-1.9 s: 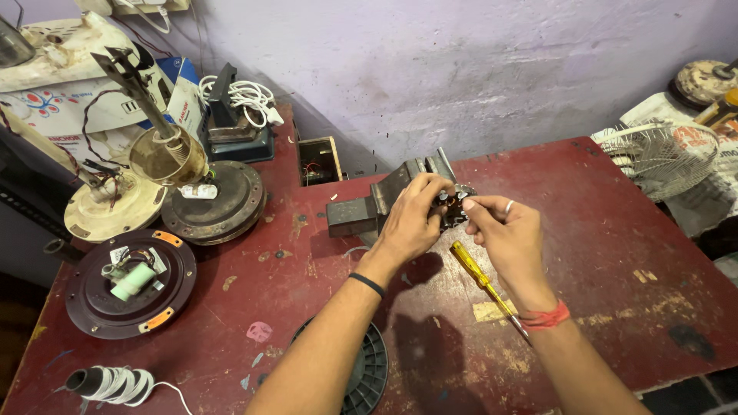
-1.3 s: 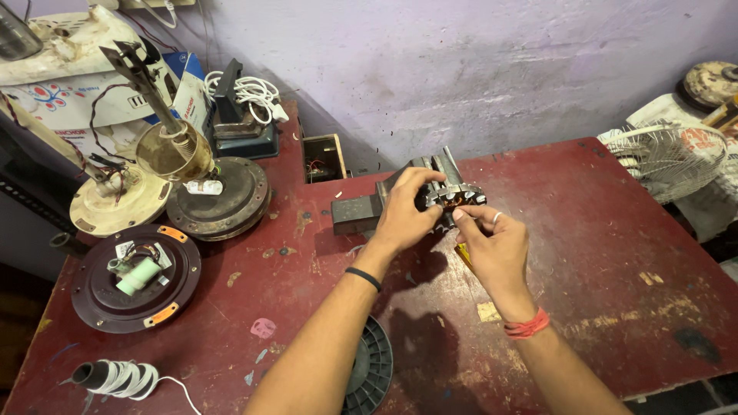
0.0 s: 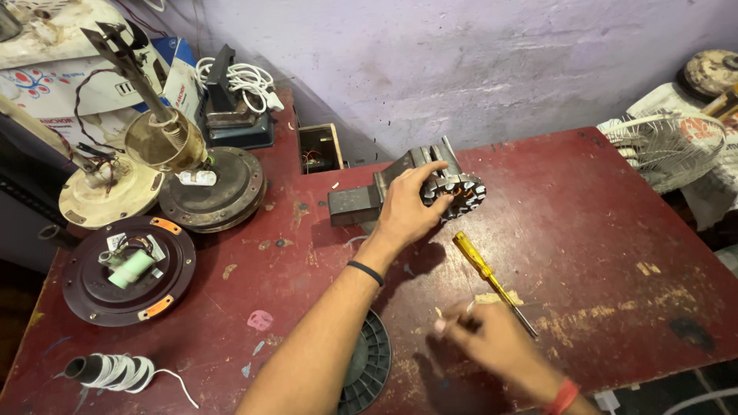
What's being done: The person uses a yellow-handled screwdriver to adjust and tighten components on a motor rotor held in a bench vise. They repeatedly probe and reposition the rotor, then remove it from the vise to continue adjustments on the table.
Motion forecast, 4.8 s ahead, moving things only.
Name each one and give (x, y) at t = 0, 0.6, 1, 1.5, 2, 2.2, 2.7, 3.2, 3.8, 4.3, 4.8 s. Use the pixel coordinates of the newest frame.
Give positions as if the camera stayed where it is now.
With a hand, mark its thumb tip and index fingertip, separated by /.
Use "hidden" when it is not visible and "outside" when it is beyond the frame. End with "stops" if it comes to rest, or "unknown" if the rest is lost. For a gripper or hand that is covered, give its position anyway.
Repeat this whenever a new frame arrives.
yellow-handled screwdriver: (490, 278) (486, 271) (565, 167) (517, 158) (493, 161) (493, 178) (535, 182) (532, 174) (515, 254) (497, 268) (497, 268)
left hand: (448, 198)/(443, 164) (447, 199)/(440, 160) (439, 199)/(439, 161) (441, 201)/(440, 163) (446, 202)/(441, 163) (446, 202)/(441, 162) (444, 200)/(440, 163) (445, 202)/(439, 164) (417, 185)/(414, 182) (443, 250)/(437, 262) (458, 272)/(467, 281)
right hand: (445, 317)/(444, 315) (502, 297)/(501, 296) (509, 198)/(513, 188) (471, 178)/(481, 171) (456, 182)/(463, 175) (457, 193)/(457, 186) (475, 186)/(478, 186) (472, 183)/(476, 187) (499, 279)/(510, 288) (484, 236)/(488, 216) (455, 218)/(454, 204)

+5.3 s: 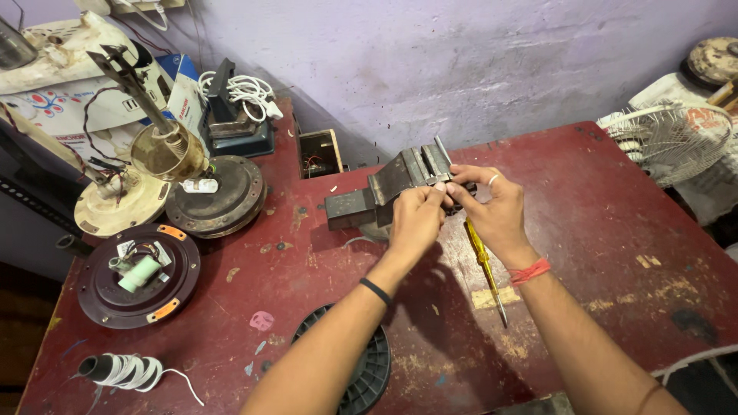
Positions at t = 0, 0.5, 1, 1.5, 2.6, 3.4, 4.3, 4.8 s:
round motor rotor with copper windings: (455, 194) (453, 195) (453, 193) (453, 194) (447, 190) (438, 195) (441, 202) (446, 196)
left hand: (441, 184)/(447, 209) (436, 183)/(444, 208) (436, 184)/(443, 210) (435, 184)/(441, 213) (440, 190)/(445, 218) (445, 227)/(452, 227) (449, 296)/(452, 298) (435, 198)/(427, 172)
right hand: (452, 187)/(456, 178) (447, 192)/(442, 173) (447, 189)/(446, 168) (451, 184)/(449, 173) (447, 193)/(438, 171) (447, 204)/(433, 182) (449, 235)/(447, 227) (454, 323)/(449, 319)

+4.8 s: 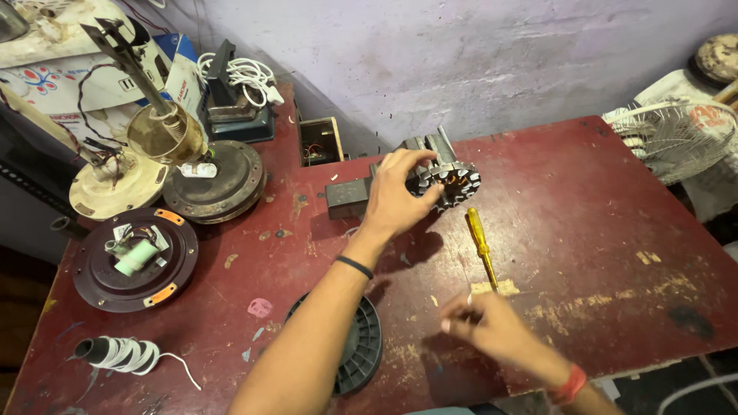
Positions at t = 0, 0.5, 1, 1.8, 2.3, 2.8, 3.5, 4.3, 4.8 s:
yellow-handled screwdriver: (484, 255) (486, 256) (556, 198) (494, 154) (495, 147) (490, 158) (570, 165) (501, 247) (506, 255)
left hand: (439, 187)/(432, 160) (441, 185)/(434, 162) (441, 190)/(432, 160) (441, 187)/(423, 166) (443, 186)/(425, 167) (444, 185)/(425, 167) (440, 188)/(410, 177) (446, 223)/(424, 225) (465, 232)/(472, 247)
right hand: (452, 313)/(448, 309) (484, 276)/(495, 264) (513, 212)/(514, 211) (462, 176)/(461, 167) (463, 172)/(458, 169) (462, 176)/(457, 174) (515, 184)/(510, 183) (491, 230)/(499, 214) (456, 195)/(453, 183)

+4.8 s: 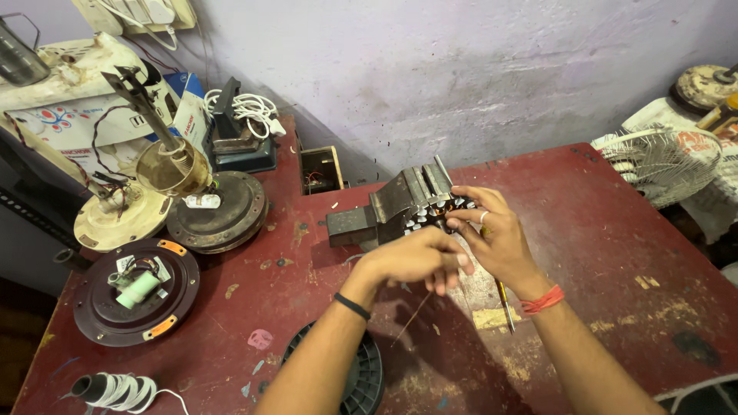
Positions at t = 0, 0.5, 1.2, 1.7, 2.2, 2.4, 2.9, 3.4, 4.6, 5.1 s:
black plastic wire spool: (334, 373) (334, 373) (352, 376) (316, 358) (312, 352) (289, 332) (278, 351) (259, 344) (256, 359) (256, 359)
left hand: (460, 260)/(468, 275) (442, 217)/(446, 235) (357, 394)/(398, 303) (346, 408)/(323, 297) (334, 407)/(309, 312) (325, 361)/(283, 298) (317, 359)/(266, 307) (302, 378)/(264, 312) (428, 234)/(431, 249) (443, 241)/(451, 254)
right hand: (450, 225)/(447, 213) (449, 214)/(449, 192) (476, 276)/(456, 268) (454, 303)/(448, 287) (402, 364)/(400, 357) (436, 363)/(427, 356) (484, 327)/(475, 322) (502, 329)/(495, 319) (450, 385)/(449, 376) (449, 311)/(441, 295)

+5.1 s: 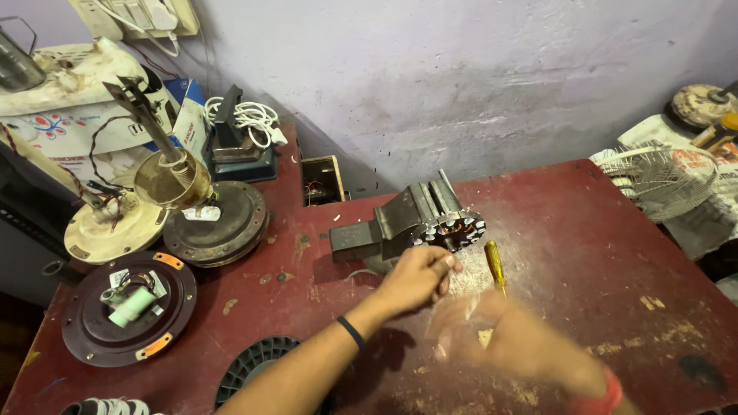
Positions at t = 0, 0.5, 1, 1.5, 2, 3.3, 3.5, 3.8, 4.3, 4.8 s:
left hand: (451, 260)/(457, 273) (456, 268)/(451, 270) (442, 246)/(439, 260) (448, 247)/(440, 255) (449, 260)/(448, 242) (440, 241)/(435, 270) (442, 246)/(430, 275) (443, 252)/(429, 278) (466, 292)/(439, 310) (490, 310)/(440, 312)
right hand: (460, 335)/(450, 317) (452, 249)/(446, 234) (452, 226)/(457, 219) (451, 230)/(451, 210) (477, 237)/(486, 233) (436, 207)/(440, 203) (433, 208)/(439, 203) (435, 210)/(439, 204) (435, 212)/(440, 206) (548, 222)/(548, 223)

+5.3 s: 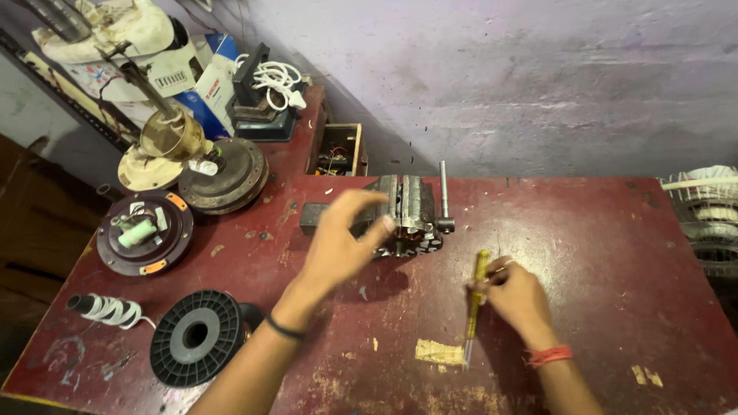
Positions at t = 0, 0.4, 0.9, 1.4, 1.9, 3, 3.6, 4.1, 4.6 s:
yellow-handled screwdriver: (475, 302) (432, 272) stops
round motor rotor with copper windings: (407, 240) (407, 240) (407, 240) (407, 240) (397, 241) (403, 245) (385, 247) stops
steel vise handle rod: (444, 190) (444, 190) (426, 184) (428, 181) (425, 180) (424, 180) (427, 180) (432, 205) hidden
left hand: (387, 220)/(379, 197) (381, 193)/(365, 188) (400, 197)/(384, 196) (399, 192)/(390, 187) (407, 265)/(411, 210) (408, 255)/(408, 210) (413, 223)/(407, 195) (411, 194)/(386, 196) (411, 187)/(386, 192)
right hand: (476, 283)/(493, 272) (455, 194)/(461, 197) (405, 172)/(414, 188) (405, 168)/(418, 187) (405, 162)/(413, 180) (401, 178)/(410, 190) (410, 172)/(422, 192) (418, 162)/(418, 173) (405, 161)/(422, 175)

